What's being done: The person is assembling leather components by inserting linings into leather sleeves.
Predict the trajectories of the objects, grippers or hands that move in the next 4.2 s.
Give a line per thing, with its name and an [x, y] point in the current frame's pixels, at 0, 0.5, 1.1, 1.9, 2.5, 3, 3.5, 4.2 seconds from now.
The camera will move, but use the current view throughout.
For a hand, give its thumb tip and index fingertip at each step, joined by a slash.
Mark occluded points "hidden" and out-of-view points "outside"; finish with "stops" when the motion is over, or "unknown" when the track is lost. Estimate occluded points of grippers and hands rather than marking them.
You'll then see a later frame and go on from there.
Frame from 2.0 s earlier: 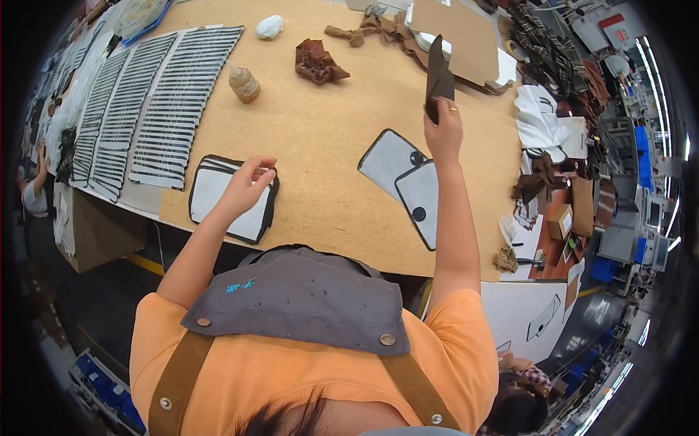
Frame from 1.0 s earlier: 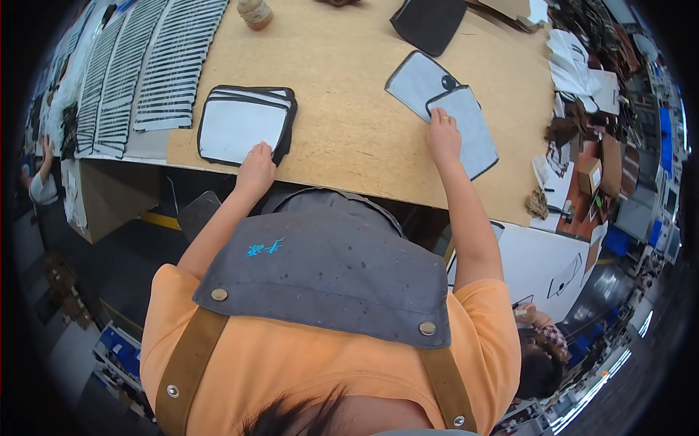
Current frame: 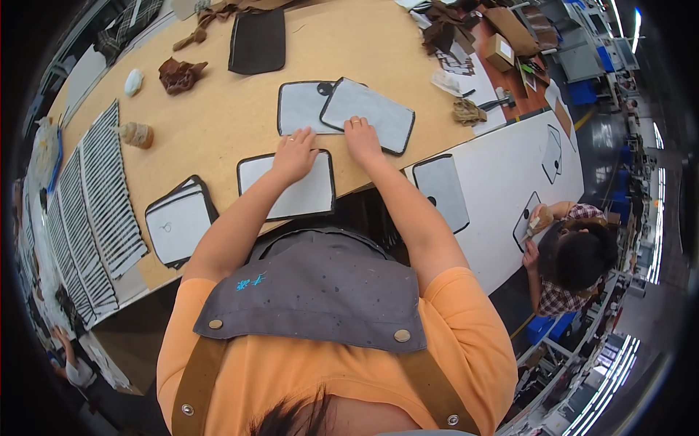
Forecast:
dark leather panel with gray lining: [369, 114] [440, 72] [294, 173] [286, 183] stops
dark leather panel with white lining: [289, 186] [307, 246] stops
left hand: [316, 153]/[314, 136] [308, 135]/[302, 115] [275, 176]/[265, 153] [250, 190]/[246, 183] [255, 192]/[252, 175] [257, 193]/[253, 175] [265, 199]/[261, 174] [268, 194]/[263, 166]
right hand: [350, 136]/[348, 128] [454, 101]/[455, 88] [341, 170]/[318, 162] [335, 162]/[334, 160] [337, 159]/[334, 159] [340, 161]/[339, 162] [336, 163]/[336, 165] [329, 164]/[332, 168]

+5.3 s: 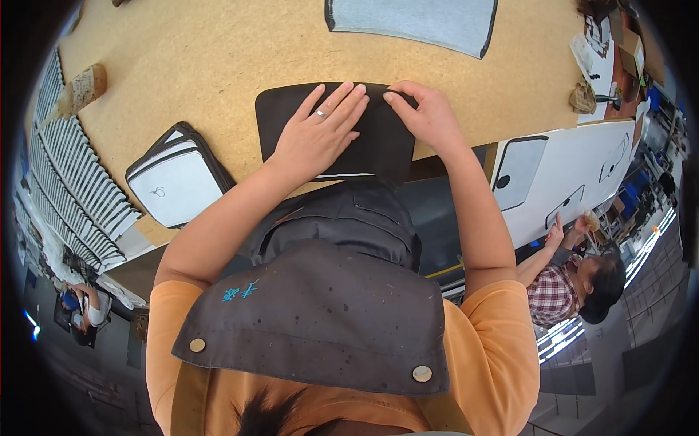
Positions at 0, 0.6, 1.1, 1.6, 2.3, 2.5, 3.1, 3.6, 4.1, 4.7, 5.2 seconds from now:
dark leather panel with gray lining: [344, 133] [347, 131] [344, 128] [338, 125] [348, 126] [343, 123] [335, 119] [339, 123] [348, 116] [401, 159] [383, 216]
dark leather panel with white lining: [345, 175] [345, 175] [345, 175] [345, 175] hidden hidden hidden [330, 162] [349, 157] [414, 76] [409, 75]
left hand: [354, 135]/[363, 100] [357, 127]/[373, 92] [367, 129]/[381, 91] [376, 132]/[393, 99] [376, 123]/[397, 95] unknown
right hand: [387, 101]/[392, 98] [411, 109]/[407, 119] [405, 105]/[403, 115] [400, 119]/[403, 136] [397, 142]/[390, 150] [395, 141]/[390, 149] [394, 136]/[390, 147] [411, 129]/[406, 144] [422, 128]/[415, 136] [458, 149]/[469, 151] [383, 215]/[391, 218]

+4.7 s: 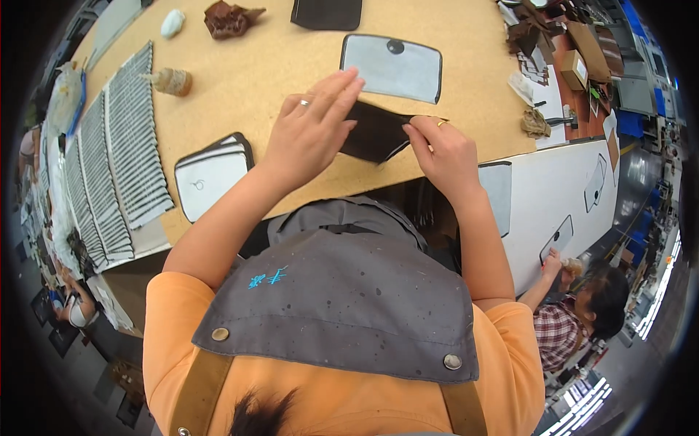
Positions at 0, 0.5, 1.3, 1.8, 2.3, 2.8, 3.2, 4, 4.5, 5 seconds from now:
dark leather panel with gray lining: [374, 131] [366, 169] [366, 187] [333, 163] [340, 166] [334, 167] [315, 173] [327, 177] [333, 175] [335, 171]
dark leather panel with white lining: [388, 109] [379, 119] [357, 159] [328, 127] [328, 131] [323, 127] [311, 129] [328, 144] [338, 141] [336, 138]
left hand: [341, 119]/[353, 83] [350, 173]/[346, 165] [332, 190]/[328, 171] [295, 176]/[280, 163] [339, 154]/[345, 148] [331, 164]/[345, 154] [305, 172]/[310, 165] [342, 171]/[357, 157] stops
right hand: [409, 129]/[418, 132] [365, 164]/[369, 161] [368, 192]/[369, 178] [381, 143]/[375, 139] [376, 133]/[376, 139] [365, 135]/[360, 140] [341, 174]/[349, 169] [382, 120]/[385, 119] [399, 123]/[400, 119] [403, 118]/[395, 111]

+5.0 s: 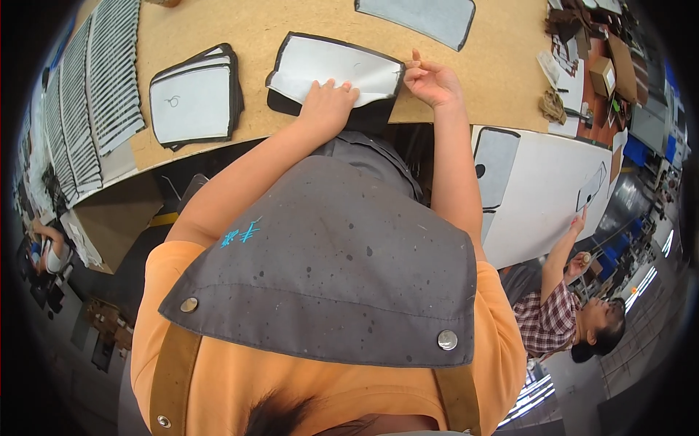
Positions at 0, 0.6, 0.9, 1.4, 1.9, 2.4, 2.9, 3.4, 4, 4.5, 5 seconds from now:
dark leather panel with gray lining: [330, 100] [332, 103] [331, 102] [331, 105] [331, 106] [341, 108] [345, 118] [343, 118] [338, 126] [327, 135] [324, 136]
dark leather panel with white lining: [339, 64] [342, 63] [338, 65] [337, 65] [339, 70] [351, 68] [351, 81] [348, 78] [309, 79] [313, 92] [315, 94]
loose dark thread: hidden [414, 56] [406, 56] [406, 56] [428, 42] [405, 88] stops
left hand: [338, 102]/[351, 90] [355, 105]/[374, 87] [353, 101]/[366, 87] [348, 103]/[355, 97] [345, 106]/[350, 97] [287, 99]/[294, 88] [273, 107]/[293, 87] [282, 108]/[300, 91] [290, 114]/[286, 118] [283, 118]/[281, 111] [284, 117]/[289, 101]
right hand: [418, 60]/[410, 51] [431, 51]/[428, 43] [472, 60]/[471, 50] [414, 69]/[413, 53] [439, 54]/[438, 47] [396, 100]/[392, 97] [361, 117]/[340, 104] [370, 117]/[349, 105] [342, 104]/[342, 91] [331, 106]/[340, 111] [334, 107]/[343, 111]

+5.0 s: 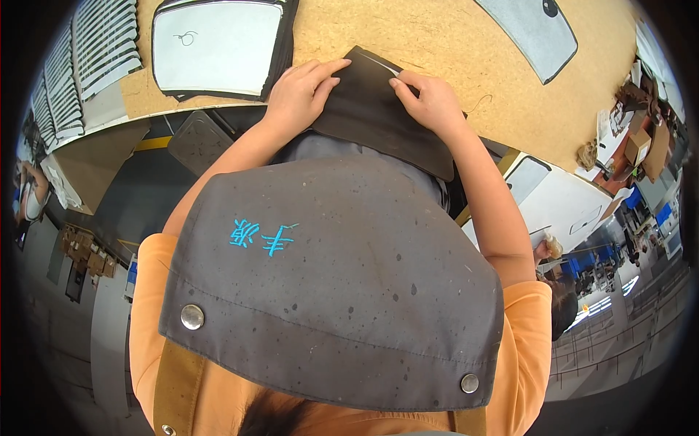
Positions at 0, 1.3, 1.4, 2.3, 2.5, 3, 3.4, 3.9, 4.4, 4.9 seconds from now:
dark leather panel with white lining: [378, 62] [380, 60] [383, 62] [394, 68] [399, 71] stops
left hand: [336, 80]/[347, 63] [350, 99]/[370, 76] [347, 99]/[368, 75] [398, 120]/[423, 106] [396, 116]/[422, 103] [403, 117]/[434, 104] [405, 118]/[436, 104] [410, 124]/[439, 113] [407, 117]/[435, 111] [404, 112]/[432, 110]
right hand: [395, 84]/[401, 88] [396, 85]/[413, 90] [403, 92]/[423, 97] [424, 108]/[434, 102] [432, 116]/[443, 116] [443, 117]/[439, 119] [443, 115]/[441, 120] [448, 125]/[449, 129] [443, 117]/[444, 117] [439, 117]/[443, 123]

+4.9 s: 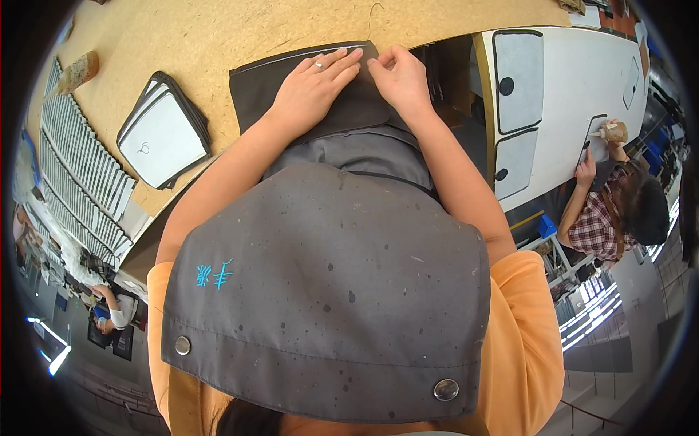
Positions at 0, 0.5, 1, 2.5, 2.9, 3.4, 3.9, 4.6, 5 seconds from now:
left hand: [333, 84]/[356, 63] [350, 73]/[371, 56] [346, 72]/[363, 55] [340, 78]/[356, 59] [339, 78]/[357, 57] [336, 79]/[358, 58] [336, 79]/[358, 57] [341, 78]/[368, 56] [339, 80]/[362, 59]
right hand: [370, 63]/[382, 66] [386, 60]/[390, 54] [374, 53]/[376, 48] [370, 61]/[372, 57] [375, 65]/[376, 67] [375, 57]/[373, 52] [371, 66]/[371, 60] [382, 55]/[374, 49] [382, 61]/[371, 55]

